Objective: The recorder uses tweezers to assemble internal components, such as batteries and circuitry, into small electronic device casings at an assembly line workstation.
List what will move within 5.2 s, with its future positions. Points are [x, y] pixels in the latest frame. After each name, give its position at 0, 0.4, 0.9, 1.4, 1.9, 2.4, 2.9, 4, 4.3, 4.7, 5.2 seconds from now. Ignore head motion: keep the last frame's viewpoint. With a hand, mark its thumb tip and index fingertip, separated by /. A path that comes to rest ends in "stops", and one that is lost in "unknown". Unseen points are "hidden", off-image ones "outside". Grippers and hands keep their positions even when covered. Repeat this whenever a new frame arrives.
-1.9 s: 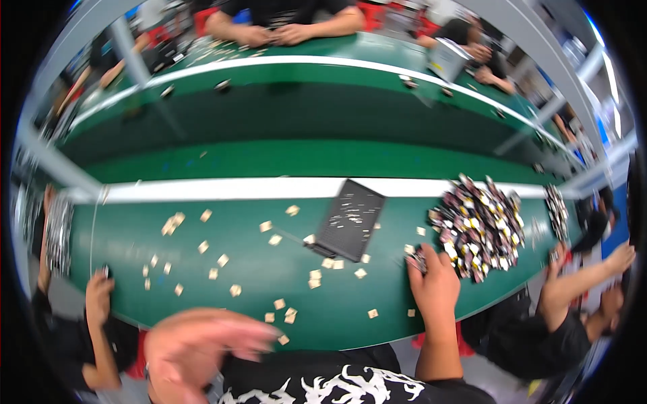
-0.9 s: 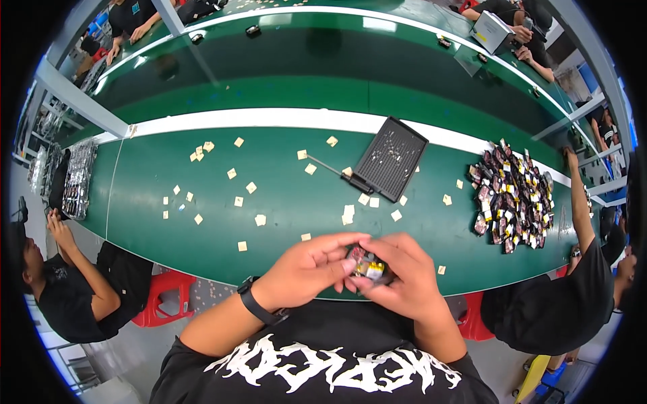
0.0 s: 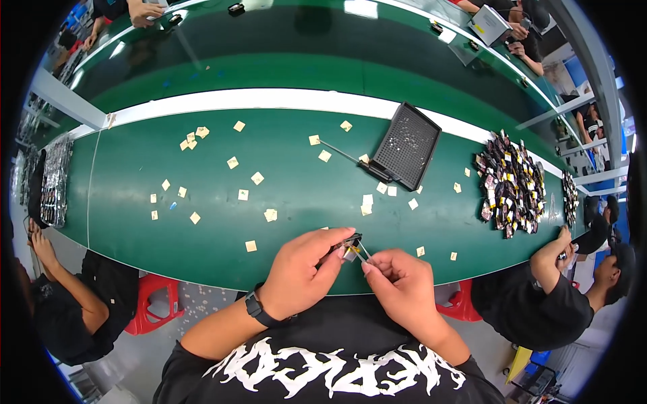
small black device casing with battery: [350, 245] [346, 249] [344, 248] [338, 244] [335, 243] [336, 248] [335, 244] [230, 246] [230, 239] [112, 183] [104, 185]
small black device casing with battery: hidden hidden hidden hidden hidden hidden hidden [432, 229] [407, 231] [391, 240] [350, 251]
metal tweezers: [364, 254] [361, 255] [366, 259] [374, 257] [382, 254] [381, 246] [376, 241] [439, 260] [410, 266] [403, 276] [358, 298]
small yellow backing paper square: hidden hidden hidden [365, 269] [375, 250] [381, 223] [370, 224] [429, 256] [402, 261] [388, 273] [345, 295]
left hand: [336, 252]/[350, 230] [334, 254]/[345, 234] [329, 256]/[337, 241] [331, 251]/[336, 234] [329, 251]/[332, 235] [332, 255]/[334, 242] [331, 255]/[338, 233] [222, 269]/[234, 220] [222, 261]/[233, 217] [109, 184]/[110, 179] [323, 249]/[336, 232]
right hand: [367, 268]/[370, 265] [361, 268]/[365, 268] [357, 270]/[370, 273] [347, 271]/[355, 243] [354, 254]/[354, 248] [346, 248]/[349, 245] [350, 243]/[351, 243] [438, 247]/[437, 240] [414, 250]/[410, 244] [400, 257]/[397, 251] [370, 268]/[362, 269]

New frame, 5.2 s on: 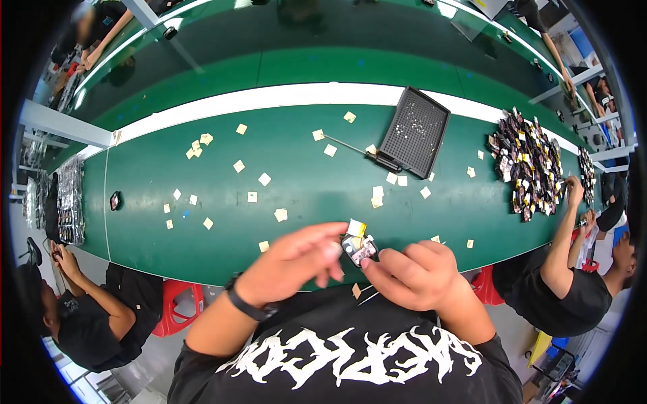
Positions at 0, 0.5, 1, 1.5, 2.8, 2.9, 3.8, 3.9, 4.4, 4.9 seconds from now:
metal tweezers: [369, 294] [396, 260] [377, 252] [375, 252] [375, 254] [374, 257] [388, 249] [389, 248] [391, 235] [398, 235]
small yellow backing paper square: [356, 291] [375, 256] [359, 244] hidden hidden hidden hidden hidden hidden hidden
small yellow backing paper square: hidden hidden hidden hidden hidden [364, 247] [370, 235] [371, 235] [380, 218] [395, 217]
left hand: [332, 247]/[346, 228] [355, 254]/[364, 222] [354, 254]/[354, 220] [351, 252]/[352, 230] [345, 251]/[355, 226] [347, 248]/[355, 221] [344, 256]/[364, 225] [345, 259]/[366, 226] stops
right hand: [381, 263]/[371, 265] [388, 265]/[390, 252] [377, 257]/[384, 254] [370, 255]/[376, 254] [367, 258]/[372, 258] [369, 258]/[373, 254] [364, 251]/[361, 243] [363, 252]/[363, 243] [361, 255]/[370, 253] [366, 247]/[373, 250]

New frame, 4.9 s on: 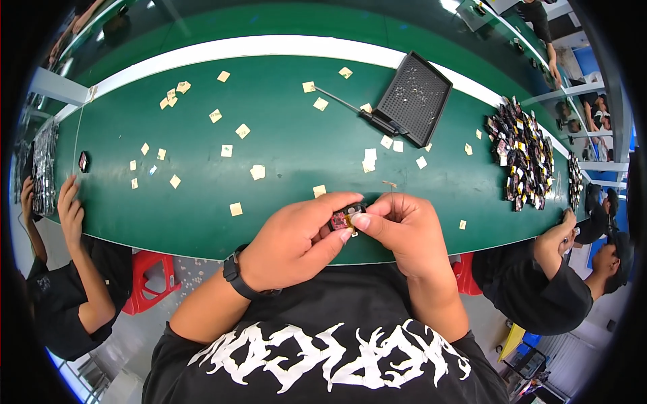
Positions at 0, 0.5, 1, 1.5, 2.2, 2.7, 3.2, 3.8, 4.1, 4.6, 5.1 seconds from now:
small black device casing with battery: [348, 217] [345, 219] [346, 228] [344, 223] [345, 225] [345, 227] [347, 221] [151, 172] [113, 184] [106, 176] [106, 176]
small black device casing with battery: hidden hidden hidden hidden hidden hidden hidden hidden hidden [407, 200] [326, 223]
metal tweezers: [392, 204] [384, 210] [418, 236] [368, 250] [359, 236] [358, 237] [365, 233] [497, 174] [489, 162] [464, 177] [429, 198]
small yellow backing paper square: [390, 184] [377, 191] [404, 223] [428, 217] stops
left hand: [335, 231]/[351, 192] [340, 236]/[357, 208] [318, 241]/[357, 212] [318, 237]/[353, 201] [317, 238]/[352, 200] [314, 238]/[352, 204] [332, 235]/[357, 204] [147, 180]/[143, 160] [105, 183]/[107, 182] [240, 210]/[278, 198] [326, 224]/[333, 197]
right hand: [355, 215]/[362, 220] [353, 224]/[362, 230] [402, 236]/[425, 253] [389, 260]/[381, 238] [386, 249]/[376, 230] [382, 245]/[375, 233] [392, 241]/[388, 229] [494, 176]/[508, 164] [492, 171]/[497, 160] [423, 220]/[421, 209] [377, 253]/[370, 234]

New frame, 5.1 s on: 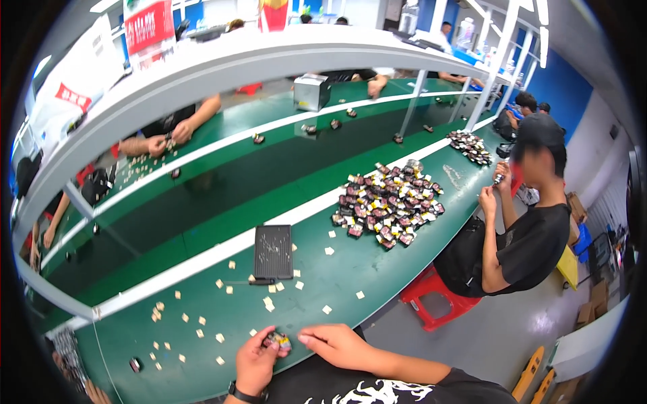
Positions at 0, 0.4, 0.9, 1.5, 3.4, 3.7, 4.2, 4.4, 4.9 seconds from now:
small black device casing with battery: [277, 343] [287, 328] [293, 329] [302, 324] [286, 331] stops
metal tweezers: [328, 293] [309, 320] [309, 324] hidden hidden hidden [307, 319] stops
small yellow backing paper square: hidden hidden hidden hidden [294, 320] [293, 314] [303, 325] [302, 331] [293, 330]
left hand: [276, 344]/[273, 328] [287, 332]/[284, 317] [293, 337]/[290, 318] [297, 326]/[300, 311] [289, 338]/[286, 318] [283, 339]/[282, 321] [274, 338]/[278, 320] [275, 339]/[280, 322] [280, 340]/[284, 324]
right hand: [303, 343]/[297, 336] [309, 329]/[312, 332] [308, 334]/[316, 335] [318, 328]/[321, 323] [295, 330]/[293, 326] [287, 333]/[287, 330] [294, 334]/[295, 331] [295, 338]/[294, 333] [291, 338]/[284, 330]

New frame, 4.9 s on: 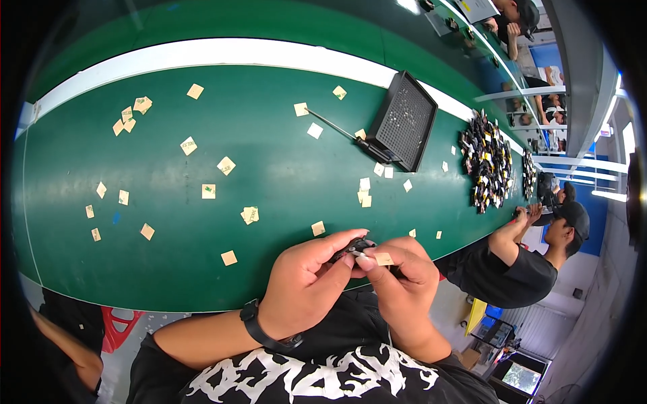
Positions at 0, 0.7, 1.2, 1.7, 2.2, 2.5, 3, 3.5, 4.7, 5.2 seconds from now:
small black device casing with battery: [353, 249] [359, 257] [370, 259] [374, 254] [373, 252] [374, 251] [373, 254] [375, 258] stops
small black device casing with battery: hidden hidden hidden hidden [463, 213] [413, 236] [405, 238] stops
metal tweezers: [400, 245] [389, 236] [446, 215] [473, 203] [447, 239] [420, 270] [416, 287] [374, 275] [364, 281] [366, 283]
small yellow backing paper square: [383, 259] hidden hidden hidden hidden [403, 273] [392, 257] [377, 237] stops
left hand: [346, 260]/[360, 235] [348, 268]/[361, 234] [346, 262]/[349, 230] [340, 263]/[354, 224] [342, 266]/[357, 226] [344, 266]/[351, 217] [343, 266]/[355, 225] [339, 266]/[363, 238] stops
right hand: [363, 263]/[365, 250] [356, 250]/[368, 240] [435, 229]/[435, 228] [470, 205]/[479, 194] [461, 228]/[466, 224] [408, 256]/[418, 247] [389, 293]/[423, 278] [396, 276]/[395, 263] [388, 284]/[385, 273] [386, 282]/[385, 271]

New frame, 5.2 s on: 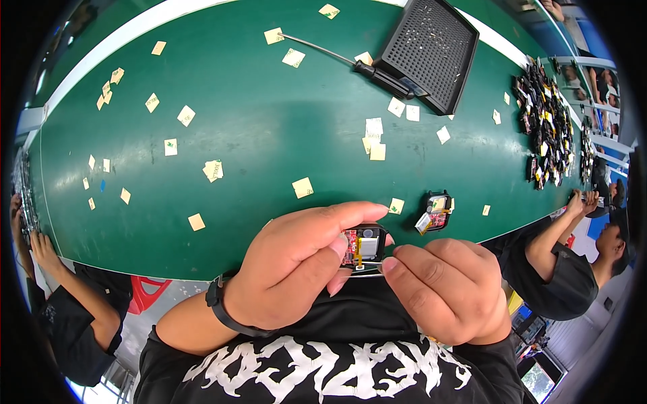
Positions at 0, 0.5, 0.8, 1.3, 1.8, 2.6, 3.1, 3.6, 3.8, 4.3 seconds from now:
small black device casing with battery: [362, 246] [364, 251] [363, 243] [368, 242] [370, 248] [357, 249] [68, 211] [44, 221] stops
small black device casing with battery: [436, 212] [436, 212] [436, 212] [436, 212] [436, 212] [436, 212] [451, 212] [261, 265] [207, 255] [172, 237]
metal tweezers: [370, 270] [371, 275] [373, 267] [394, 281] [382, 271] [406, 266] [361, 275] [298, 283] [230, 274] [210, 266]
left hand: [339, 239]/[373, 212] [340, 243]/[374, 218] [343, 248]/[373, 215] [348, 253]/[376, 208] [333, 265]/[382, 214] [337, 257]/[372, 218] [78, 208]/[74, 188] [102, 238]/[97, 197] [178, 275]/[209, 216] [181, 250]/[159, 209]
right hand: [401, 272]/[397, 259] [403, 274]/[403, 269] [408, 272]/[405, 265] [418, 284]/[423, 271] [409, 279]/[408, 263] [425, 270]/[435, 254] [430, 226]/[457, 190] [261, 283]/[255, 235] [219, 282]/[191, 230] [209, 287]/[215, 268]

